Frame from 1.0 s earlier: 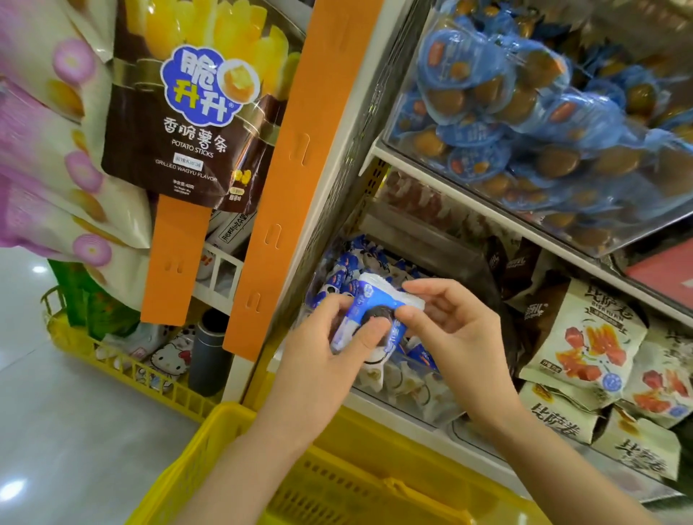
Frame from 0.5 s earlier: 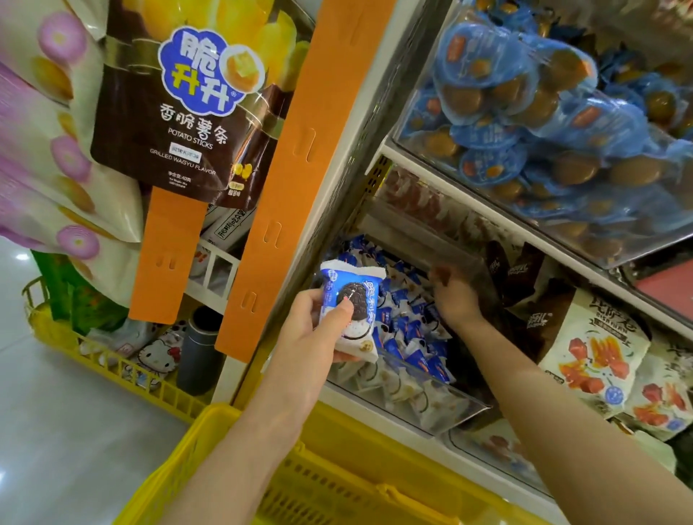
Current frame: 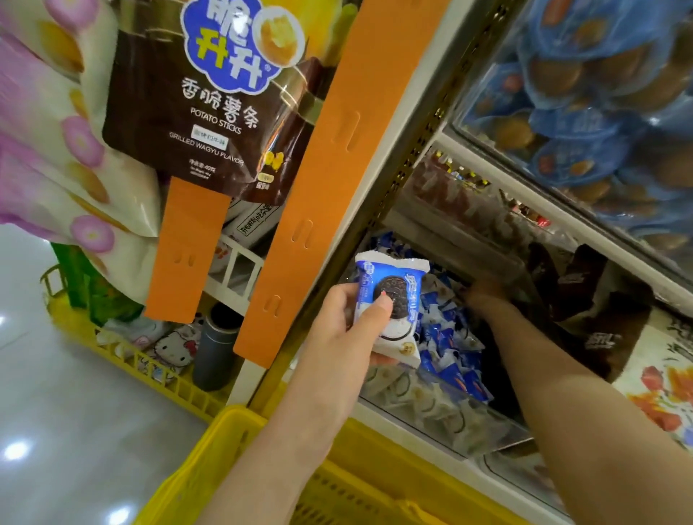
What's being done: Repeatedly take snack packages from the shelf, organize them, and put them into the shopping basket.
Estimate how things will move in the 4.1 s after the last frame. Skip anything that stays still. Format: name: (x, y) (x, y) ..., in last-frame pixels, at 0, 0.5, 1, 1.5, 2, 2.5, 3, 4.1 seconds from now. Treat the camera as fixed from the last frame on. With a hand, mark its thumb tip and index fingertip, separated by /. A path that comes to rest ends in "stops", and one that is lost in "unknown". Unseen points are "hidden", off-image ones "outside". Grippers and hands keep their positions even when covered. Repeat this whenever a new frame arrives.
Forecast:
blue and white cookie packet: (390, 306) (378, 334) (397, 326) (421, 315) hidden hidden hidden outside
blue and white cookie packet: hidden (476, 264) (400, 375) (383, 351) (375, 355) (392, 354) (415, 433) outside
blue and white cookie packet: hidden hidden hidden (429, 324) (485, 277) hidden hidden hidden
left hand: (388, 294)/(391, 286) (369, 315)/(374, 301) (452, 388)/(419, 335) (431, 354)/(397, 296) (403, 344)/(391, 314) (399, 326)/(406, 328) (418, 394)/(413, 378) outside
right hand: (459, 289)/(466, 293) (496, 243)/(493, 245) (431, 343)/(418, 342) (422, 317)/(388, 330) (489, 277)/(498, 274) (459, 272)/(453, 280) (445, 388)/(433, 400) outside/(468, 522)

